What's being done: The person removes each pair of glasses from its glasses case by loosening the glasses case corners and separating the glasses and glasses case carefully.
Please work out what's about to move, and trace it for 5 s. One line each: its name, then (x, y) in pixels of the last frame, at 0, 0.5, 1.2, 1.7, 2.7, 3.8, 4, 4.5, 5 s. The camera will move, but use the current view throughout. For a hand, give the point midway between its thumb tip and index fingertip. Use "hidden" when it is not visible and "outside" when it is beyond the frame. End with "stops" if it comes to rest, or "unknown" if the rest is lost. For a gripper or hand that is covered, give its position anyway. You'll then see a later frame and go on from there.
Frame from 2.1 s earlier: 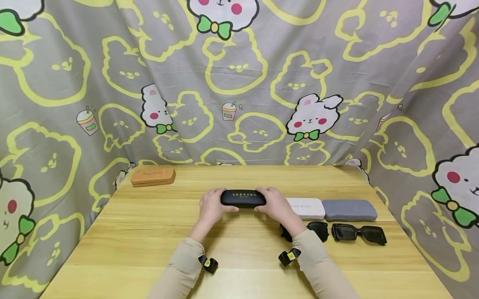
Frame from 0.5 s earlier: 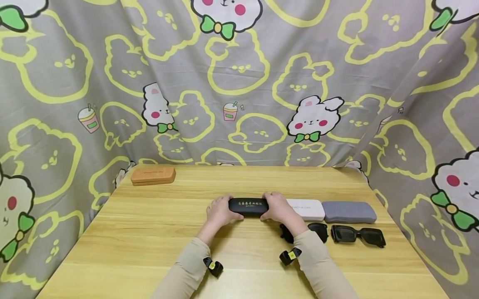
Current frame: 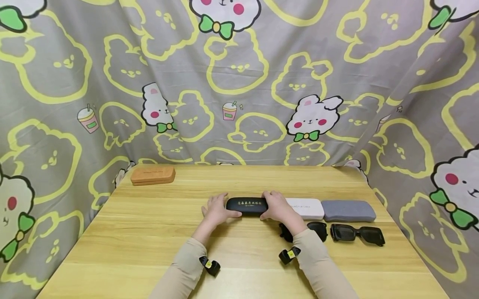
right hand: (261, 210) (261, 210) (252, 209) (251, 208) (251, 207) stops

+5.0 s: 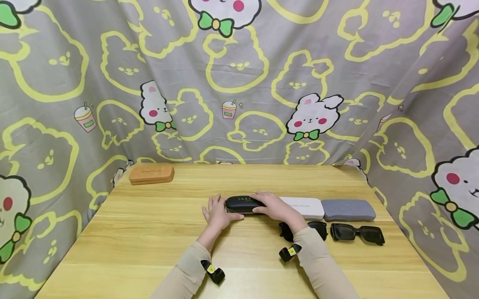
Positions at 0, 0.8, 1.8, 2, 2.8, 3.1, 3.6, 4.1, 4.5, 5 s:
right hand: (251, 204) (251, 200) (252, 196) (253, 194) (254, 192) (254, 192) (253, 196) (250, 201) (251, 204) (251, 205)

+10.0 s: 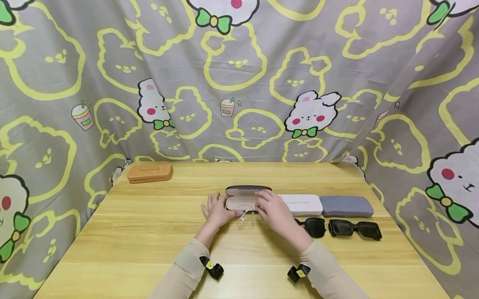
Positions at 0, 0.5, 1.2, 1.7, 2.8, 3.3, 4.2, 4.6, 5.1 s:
thin wire-frame clear glasses: (252, 212) (253, 217) (253, 221) stops
right hand: (257, 210) (255, 215) (255, 219) (255, 220) (256, 221) (256, 220) (258, 211) (258, 203) (258, 191)

